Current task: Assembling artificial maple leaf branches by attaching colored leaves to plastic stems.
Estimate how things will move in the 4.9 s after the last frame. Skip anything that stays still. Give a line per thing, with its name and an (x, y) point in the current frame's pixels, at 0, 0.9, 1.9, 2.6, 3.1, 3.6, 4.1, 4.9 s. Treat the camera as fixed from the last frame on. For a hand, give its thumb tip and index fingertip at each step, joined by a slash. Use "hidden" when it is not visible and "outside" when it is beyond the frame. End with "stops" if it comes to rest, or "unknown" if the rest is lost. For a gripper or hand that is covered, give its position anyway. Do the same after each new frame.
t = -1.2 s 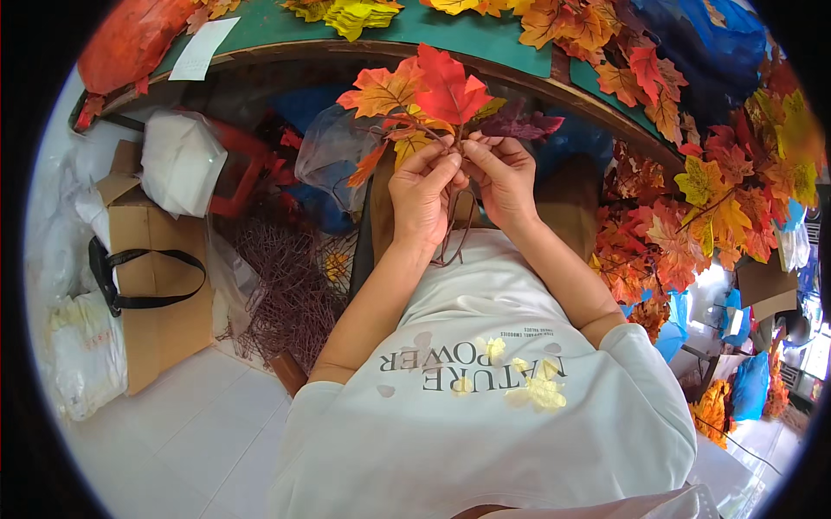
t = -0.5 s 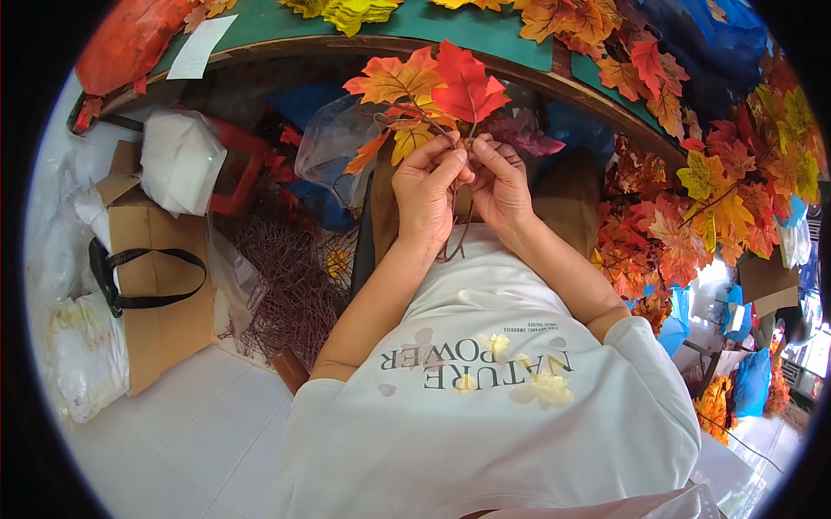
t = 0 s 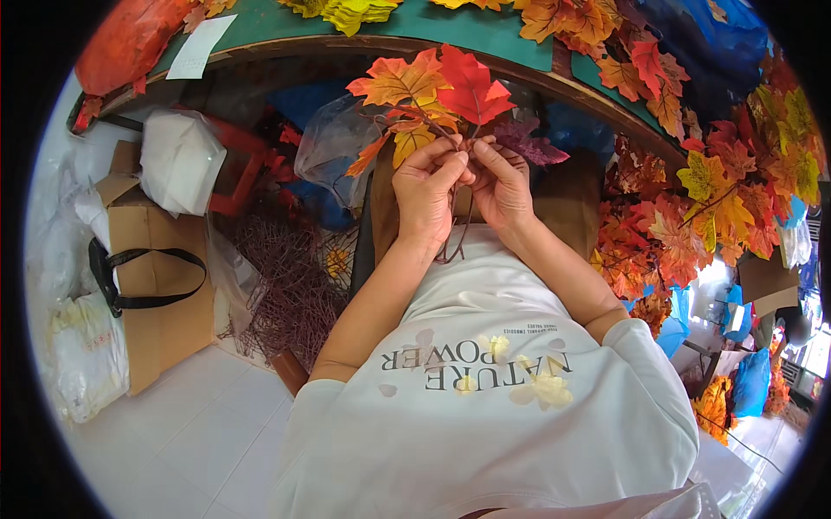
artificial maple branch with red, orange and purple leaves: (438, 110) (450, 117) (449, 111) (445, 101) (453, 101) (457, 106) (423, 89) (411, 105)
yellow-green maple leaf sprig: hidden hidden outside outside outside hidden (510, 70) (498, 105)
left hand: (462, 155)/(458, 138) (456, 164)/(457, 150) (431, 156)/(434, 146) (432, 156)/(435, 147) (442, 158)/(446, 150) (456, 164)/(458, 156) (460, 148)/(460, 126) (468, 154)/(456, 124)
right hand: (482, 145)/(480, 141) (465, 153)/(476, 142) (631, 27)/(631, 23) outside outside unknown

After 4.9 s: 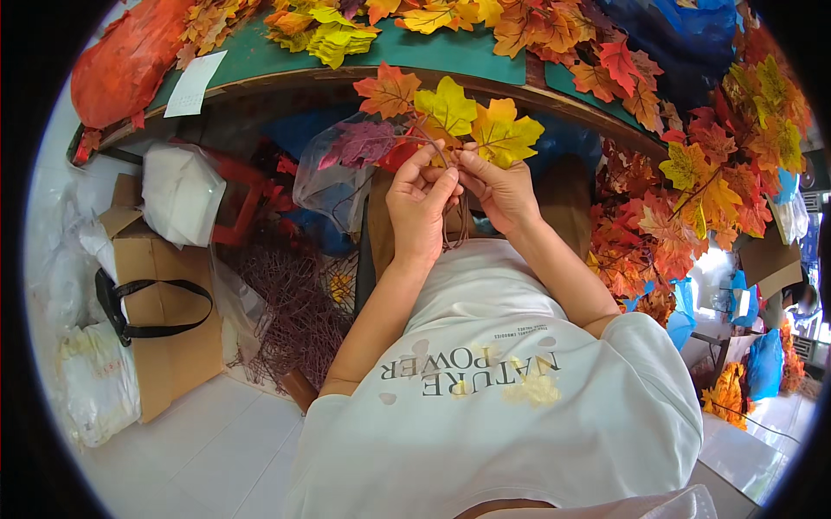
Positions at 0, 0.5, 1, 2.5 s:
artificial maple branch with red, orange and purple leaves: (396, 130) (396, 133) (397, 133) (386, 155)
yellow-green maple leaf sprig: (478, 122) (477, 126) (475, 130) (410, 121)
left hand: (453, 172)/(440, 144) (455, 173)/(442, 147) (452, 173)/(440, 148) (413, 160)/(407, 155)
right hand: (471, 152)/(470, 144) (469, 156)/(468, 147) (465, 164)/(466, 152) (430, 217)/(426, 209)

